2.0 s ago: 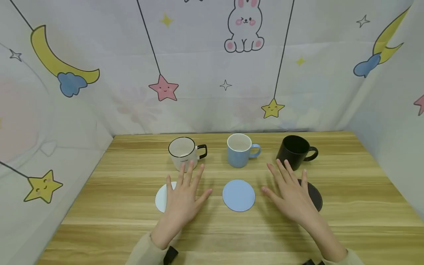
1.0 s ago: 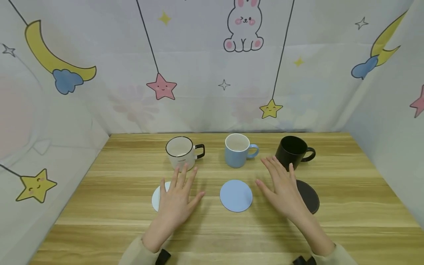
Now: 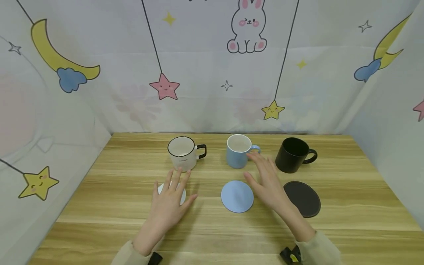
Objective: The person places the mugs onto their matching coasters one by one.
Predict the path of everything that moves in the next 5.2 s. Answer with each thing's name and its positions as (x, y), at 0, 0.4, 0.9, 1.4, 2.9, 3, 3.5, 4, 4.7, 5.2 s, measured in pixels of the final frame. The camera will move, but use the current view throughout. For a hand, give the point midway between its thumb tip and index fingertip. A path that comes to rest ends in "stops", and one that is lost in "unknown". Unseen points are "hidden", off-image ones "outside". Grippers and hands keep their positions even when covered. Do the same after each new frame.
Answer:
left hand: (190, 181) (188, 185) (182, 186) (176, 189) (164, 194) stops
right hand: (241, 164) (236, 162) (228, 161) (221, 160) (206, 152) (204, 151) (200, 146) (198, 145) (196, 145) (194, 145)

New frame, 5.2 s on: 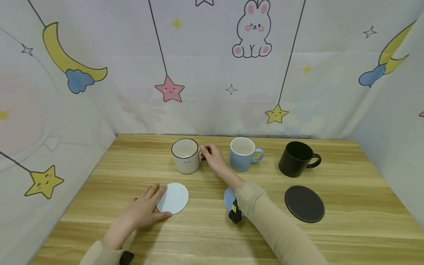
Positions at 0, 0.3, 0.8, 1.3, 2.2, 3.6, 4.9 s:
white mug with black handle: (186, 155) (186, 155) (186, 155) (186, 155) (186, 156) (185, 157) (177, 170)
right hand: (198, 147) (198, 147) (199, 150) (199, 149) (200, 148) (201, 149) (196, 161)

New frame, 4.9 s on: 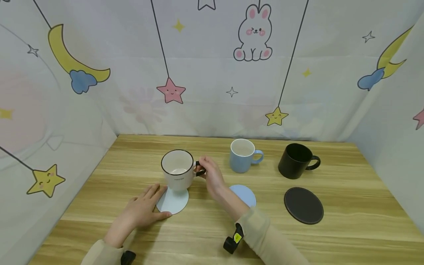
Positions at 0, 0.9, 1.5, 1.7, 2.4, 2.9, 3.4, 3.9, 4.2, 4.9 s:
white mug with black handle: (178, 170) (175, 180) (172, 185) (172, 186) (170, 188) stops
right hand: (197, 161) (194, 170) (191, 176) (191, 176) (189, 178) (188, 179) (188, 179) (186, 179) stops

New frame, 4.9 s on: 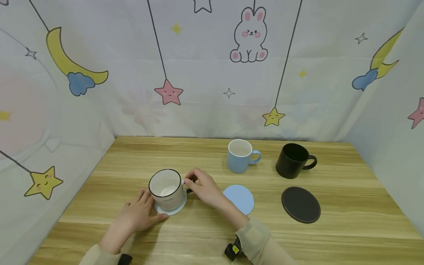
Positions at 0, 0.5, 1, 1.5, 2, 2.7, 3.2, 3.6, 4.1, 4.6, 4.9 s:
left hand: (160, 201) (159, 203) (157, 207) (160, 213) (169, 216) (183, 213) (196, 210) (203, 203) (205, 199) (208, 197) (210, 193)
right hand: (182, 178) (186, 174) (192, 176) (197, 177) (202, 179) (211, 178) (220, 173) (230, 169) (238, 164) (244, 159) (247, 155)

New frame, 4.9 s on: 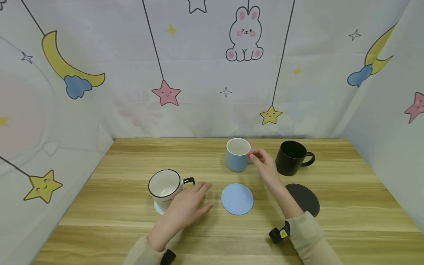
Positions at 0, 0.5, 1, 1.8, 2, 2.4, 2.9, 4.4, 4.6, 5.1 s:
left hand: (209, 193) (214, 190) (218, 190) (222, 191) (222, 192) (224, 194) (226, 195) unknown
right hand: (245, 154) (249, 150) (250, 148) (251, 147) (250, 146) (248, 145) (247, 146) (248, 149) stops

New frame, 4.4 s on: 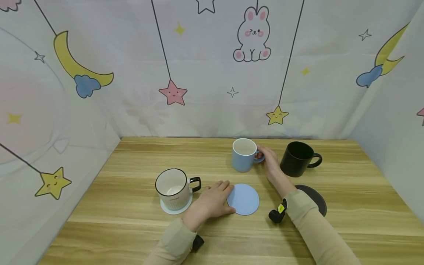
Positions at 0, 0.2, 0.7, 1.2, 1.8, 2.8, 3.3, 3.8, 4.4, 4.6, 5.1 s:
light blue mug: (244, 155) (244, 155) (244, 155) (244, 155) (245, 156) (246, 156) (245, 159) (246, 160) (246, 164) (247, 166) (249, 170)
right hand: (254, 149) (254, 150) (254, 150) (255, 150) (256, 150) (259, 151) (259, 152) (259, 153) (261, 157) (261, 158) (264, 163)

